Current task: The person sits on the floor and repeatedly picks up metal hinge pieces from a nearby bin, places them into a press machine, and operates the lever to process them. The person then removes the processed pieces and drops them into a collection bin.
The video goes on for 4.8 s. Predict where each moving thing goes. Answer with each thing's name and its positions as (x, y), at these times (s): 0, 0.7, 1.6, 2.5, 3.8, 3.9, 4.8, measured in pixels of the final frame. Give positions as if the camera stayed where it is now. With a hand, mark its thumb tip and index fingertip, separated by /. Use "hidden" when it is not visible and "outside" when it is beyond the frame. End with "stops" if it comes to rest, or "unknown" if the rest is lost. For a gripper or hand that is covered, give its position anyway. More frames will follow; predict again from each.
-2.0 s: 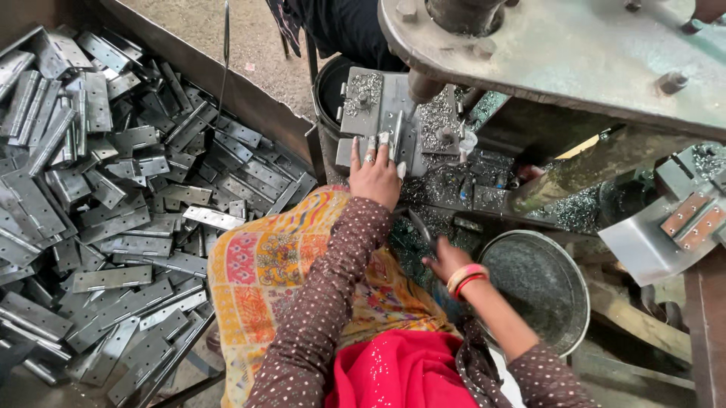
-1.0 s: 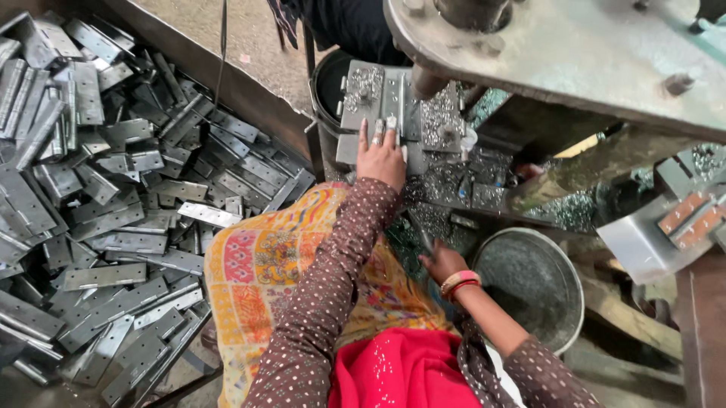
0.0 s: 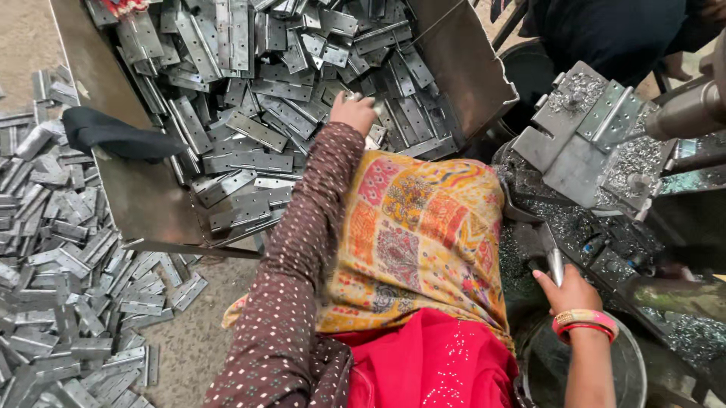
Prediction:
metal press lever handle: (551, 252) (555, 260) (530, 259) (538, 259) (557, 251) (567, 258) (557, 245)
steel hinge: (363, 113) (442, 94) (584, 164) (590, 148) (570, 189) (567, 206) (570, 174)
left hand: (372, 114)/(381, 111) (420, 87)/(427, 59) (564, 196)/(554, 184) (577, 178)/(560, 176) (562, 221)/(559, 210) (560, 227)/(565, 215) (563, 207)/(551, 189)
right hand: (537, 272)/(557, 279) (539, 278)/(559, 285) (519, 283)/(539, 289) (529, 280)/(550, 283) (565, 264)/(589, 261) (573, 263)/(604, 260) (568, 265)/(592, 261)

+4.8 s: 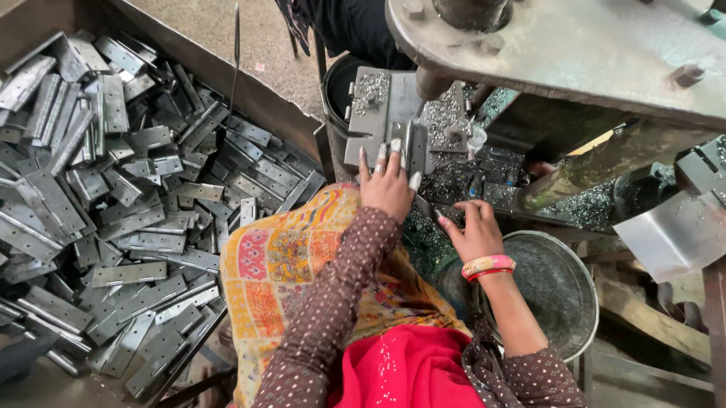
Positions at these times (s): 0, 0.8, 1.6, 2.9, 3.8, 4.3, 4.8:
metal press lever handle: (429, 210) (430, 230) (432, 229) (438, 212) (443, 219) stops
steel hinge: (408, 147) (405, 125) (407, 112) (408, 90) stops
steel hinge: (132, 220) (132, 220) (132, 220) (111, 246) (169, 229) (403, 158) (402, 138)
left hand: (411, 179)/(397, 170) (405, 150)/(398, 152) (407, 152)/(401, 154) (188, 209)/(143, 210) (145, 239)/(131, 222) (383, 190)/(371, 167) (406, 176)/(398, 173)
right hand: (444, 221)/(459, 206) (433, 251)/(451, 244) (433, 253)/(452, 248) (439, 233)/(459, 224) (441, 239)/(460, 230) stops

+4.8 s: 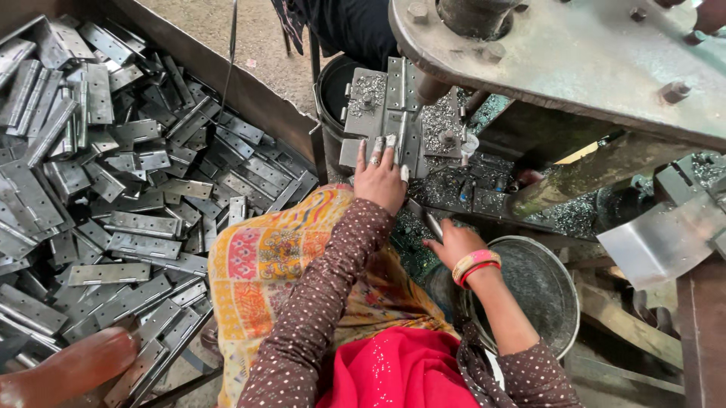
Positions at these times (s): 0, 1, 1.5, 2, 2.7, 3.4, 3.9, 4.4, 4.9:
metal press lever handle: (430, 221) (431, 230) (429, 231) (428, 234) (434, 227) (429, 221) (423, 238) stops
steel hinge: (400, 138) (400, 129) (402, 113) (403, 101) (416, 144) (406, 158) (399, 138) (399, 125) (400, 111)
left hand: (401, 178)/(393, 174) (404, 162)/(395, 165) (397, 156)/(393, 162) (400, 142)/(393, 147) (427, 161)/(422, 156) (417, 188)/(396, 177) (399, 178)/(390, 168) (398, 161)/(390, 160) (402, 157)/(394, 157)
right hand: (428, 245)/(448, 236) (429, 252)/(448, 242) (428, 252)/(448, 246) (426, 251)/(443, 248) (443, 224)/(462, 210) (441, 229)/(456, 215) (419, 260)/(434, 249) (421, 260)/(436, 254) (421, 260)/(437, 258)

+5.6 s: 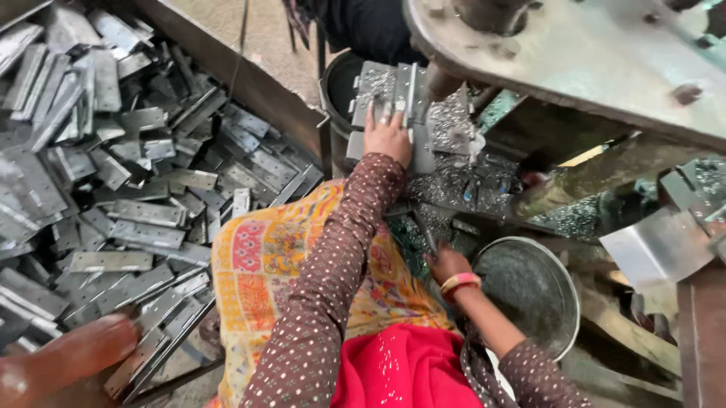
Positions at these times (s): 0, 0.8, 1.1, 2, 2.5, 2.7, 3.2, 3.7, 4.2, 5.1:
metal press lever handle: (425, 231) (438, 212) (441, 212) (444, 217) (439, 213) (439, 214) (444, 210) (435, 225) (432, 229) (447, 207)
steel hinge: hidden hidden (148, 214) (363, 124) (415, 142) (414, 130) (416, 114) (412, 115) (416, 105) (421, 161)
left hand: (406, 130)/(403, 130) (240, 152)/(231, 150) (169, 203)/(148, 205) (368, 164)/(369, 148) (415, 178)/(406, 168) (412, 164)/(404, 149) (409, 151)/(405, 145) (416, 138)/(405, 127) (412, 143)/(406, 146) (417, 187)/(416, 175)
right hand: (424, 249)/(441, 245) (437, 236)/(458, 236) (437, 235)/(459, 233) (438, 234)/(458, 228) (433, 233)/(457, 223) (435, 234)/(456, 228) (439, 234)/(459, 225) (433, 246)/(453, 236) (429, 251)/(449, 244) (446, 217)/(460, 205)

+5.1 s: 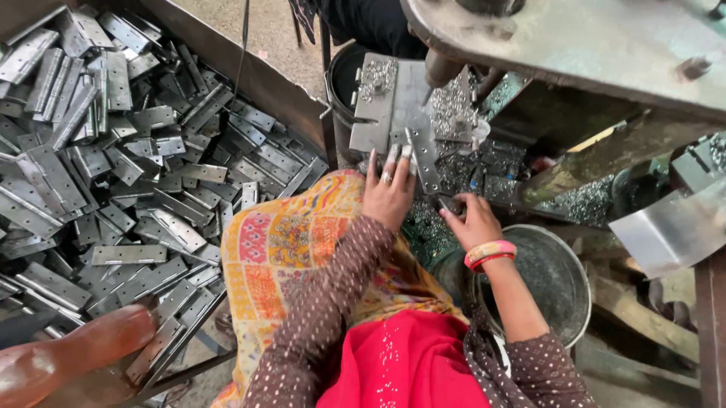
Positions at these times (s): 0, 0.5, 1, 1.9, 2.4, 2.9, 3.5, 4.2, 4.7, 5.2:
metal press lever handle: (442, 204) (434, 206) (437, 205) (426, 232) (431, 230) (434, 216) (432, 226) (440, 208) (445, 209) (443, 215)
steel hinge: (413, 159) (379, 126) (408, 129) (405, 128) (405, 110) (406, 92) (408, 78) (413, 82) stops
steel hinge: hidden hidden hidden hidden hidden hidden hidden hidden (170, 212) (392, 152)
left hand: (410, 185)/(408, 173) (414, 143)/(410, 136) (411, 154)/(398, 145) (403, 160)/(395, 154) (410, 133)/(400, 132) (407, 131)/(403, 131) (408, 117)/(400, 120) (220, 176)/(208, 173) (177, 225)/(158, 218) (380, 160)/(376, 141)
right hand: (441, 214)/(456, 202) (444, 214)/(461, 196) (439, 215)/(454, 198) (427, 245)/(442, 239) (432, 245)/(446, 235) (433, 237)/(451, 225) (431, 244)/(447, 234) (440, 229)/(461, 224) (443, 229)/(462, 222) (438, 235)/(460, 230)

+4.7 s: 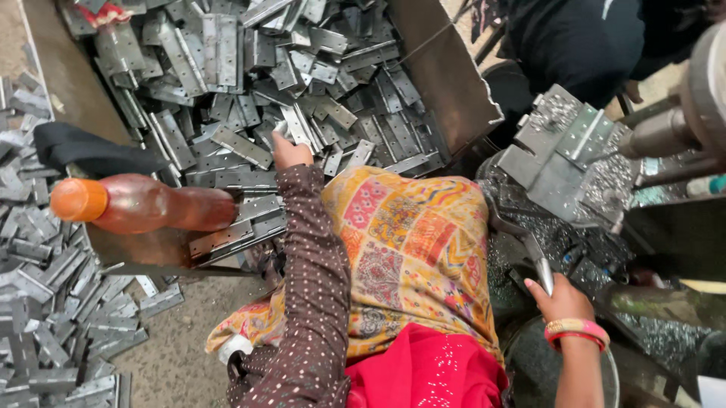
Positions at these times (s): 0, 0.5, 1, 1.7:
metal press lever handle: (540, 263) (539, 268) (529, 269) (513, 277)
steel hinge: (298, 128) (542, 187) (565, 179) (574, 158)
left hand: (298, 142)/(285, 128) (526, 187)/(534, 168) (547, 207)/(538, 199) (563, 185)/(550, 175)
right hand: (529, 280)/(549, 284) (525, 283)/(547, 291) (517, 287)/(538, 292) (502, 292)/(518, 296)

